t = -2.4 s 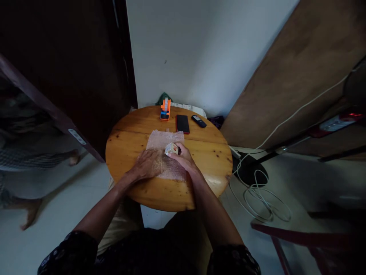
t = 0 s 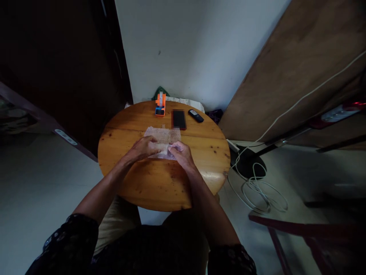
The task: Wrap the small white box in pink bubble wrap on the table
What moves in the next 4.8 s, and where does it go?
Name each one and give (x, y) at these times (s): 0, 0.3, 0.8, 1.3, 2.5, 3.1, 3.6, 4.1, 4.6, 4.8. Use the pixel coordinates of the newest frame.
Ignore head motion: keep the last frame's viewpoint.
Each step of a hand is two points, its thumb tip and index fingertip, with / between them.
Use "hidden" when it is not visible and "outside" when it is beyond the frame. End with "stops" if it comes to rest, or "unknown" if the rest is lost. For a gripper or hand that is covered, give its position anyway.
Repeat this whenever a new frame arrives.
pink bubble wrap sheet: (162, 143) (163, 143) (162, 145) (160, 144) (159, 144) (167, 142) (169, 146) (168, 144) (160, 139) (159, 138)
left hand: (159, 150)/(156, 143) (160, 146)/(157, 148) (159, 147)/(157, 148) (159, 148)/(159, 146) (145, 150)/(145, 150) (160, 151)/(162, 151) (162, 153)/(160, 155) (163, 153)/(161, 152) (165, 153)/(164, 151) (165, 154)/(164, 152)
right hand: (168, 147)/(170, 149) (168, 148)/(171, 150) (169, 148)/(172, 151) (170, 147)/(167, 144) (160, 154)/(156, 152) (166, 156)/(160, 143) (183, 155)/(187, 149) (175, 153)/(176, 145) (165, 148)/(164, 141) (166, 149)/(163, 142)

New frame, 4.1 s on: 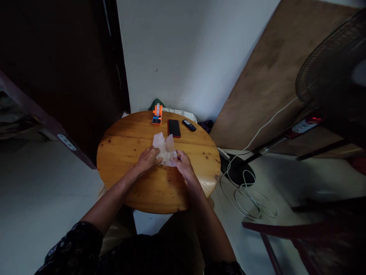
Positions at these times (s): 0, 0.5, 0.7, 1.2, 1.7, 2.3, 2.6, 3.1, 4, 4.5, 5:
pink bubble wrap sheet: (165, 150) (160, 145) (160, 144) (159, 147) (160, 150) (160, 150) (161, 150) (160, 149) (159, 157) (157, 162) (158, 162)
left hand: (161, 158)/(158, 158) (162, 158)/(161, 157) (162, 159)/(161, 157) (161, 154)/(160, 147) (159, 159)/(162, 146) (159, 159)/(165, 154) (159, 160)/(166, 154) (158, 160)/(164, 154) (157, 158)/(156, 147) (152, 164)/(156, 156) (157, 163)/(157, 157)
right hand: (172, 158)/(172, 151) (162, 153)/(161, 147) (163, 154)/(160, 148) (160, 161)/(156, 145) (167, 152)/(163, 141) (169, 146)/(169, 141) (162, 144)/(163, 142) (159, 142)/(160, 142) (163, 157)/(160, 156) (160, 167)/(156, 160) (163, 163)/(158, 158)

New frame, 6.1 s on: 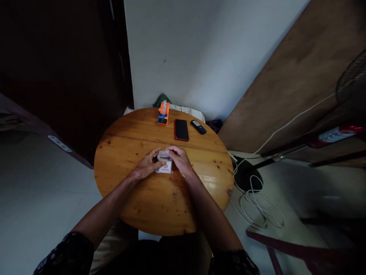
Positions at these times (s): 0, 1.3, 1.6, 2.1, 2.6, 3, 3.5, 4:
right hand: (166, 151)/(165, 153) (168, 154)/(164, 156) (167, 154)/(163, 155) (167, 158)/(161, 157) (165, 158)/(161, 158) (166, 160)/(162, 160) (172, 158)/(168, 155) (168, 159)/(162, 159)

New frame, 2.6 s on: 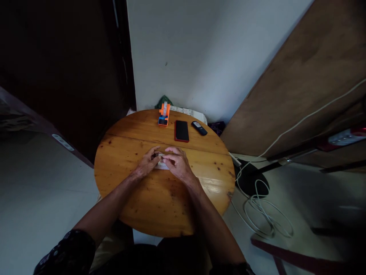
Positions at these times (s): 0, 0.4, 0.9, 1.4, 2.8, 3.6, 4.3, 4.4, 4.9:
left hand: (162, 156)/(160, 147) (162, 157)/(161, 147) (161, 156)/(160, 147) (162, 156)/(160, 147) (153, 153)/(152, 147) (163, 163)/(161, 148) (164, 163)/(165, 162) (163, 161)/(164, 161) (160, 157)/(162, 155)
right hand: (164, 158)/(160, 159) (164, 160)/(161, 160) (170, 158)/(166, 155) (167, 159)/(161, 159) (171, 157)/(169, 155) (166, 155)/(165, 156) (182, 145)/(180, 147) (179, 148)/(179, 146) (171, 153)/(175, 142)

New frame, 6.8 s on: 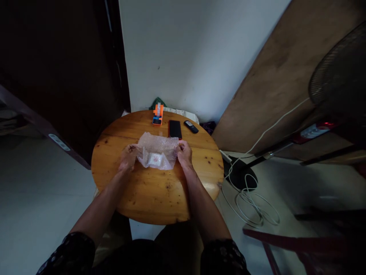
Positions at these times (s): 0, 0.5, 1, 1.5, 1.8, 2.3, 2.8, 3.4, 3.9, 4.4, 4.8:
small white box with red logo: (155, 160) (155, 160) (155, 160) (155, 160) (155, 160) (174, 152) (194, 158) stops
pink bubble wrap sheet: (157, 151) (157, 151) (153, 156) (150, 158) stops
left hand: (140, 147)/(137, 147) (147, 155)/(147, 142) (145, 178)/(150, 169) (153, 182)/(157, 183) (156, 181)/(158, 179) (157, 190)/(167, 183) (157, 188)/(166, 181) stops
right hand: (176, 146)/(176, 142) (172, 147)/(174, 141) (174, 149)/(173, 141) (171, 143)/(171, 136) (175, 147)/(172, 140) (173, 157)/(173, 144) (195, 170)/(203, 159) (197, 172)/(201, 163) (190, 183)/(192, 177) stops

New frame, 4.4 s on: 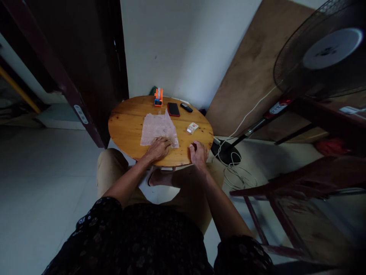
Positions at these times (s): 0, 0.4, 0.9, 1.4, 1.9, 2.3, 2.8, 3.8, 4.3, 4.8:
small white box with red logo: (192, 128) (192, 128) (192, 128) (192, 128) (192, 128) (192, 128) (192, 128) (192, 128) (191, 124) (164, 127)
left hand: (168, 147)/(172, 146) (169, 147)/(173, 145) (169, 147)/(173, 145) (169, 147)/(173, 145) (171, 148)/(174, 146) (172, 149)/(175, 146) (170, 149)/(175, 145) (176, 143)/(176, 132) (175, 141)/(175, 132) (152, 133)/(155, 129)
right hand: (192, 145)/(192, 142) (191, 145)/(192, 142) (192, 145)/(193, 142) (193, 146)/(192, 144) (194, 147)/(194, 145) (183, 133)/(181, 131) (169, 130)/(167, 126) (178, 122)/(174, 120) (189, 128)/(190, 120) (164, 132)/(160, 122)

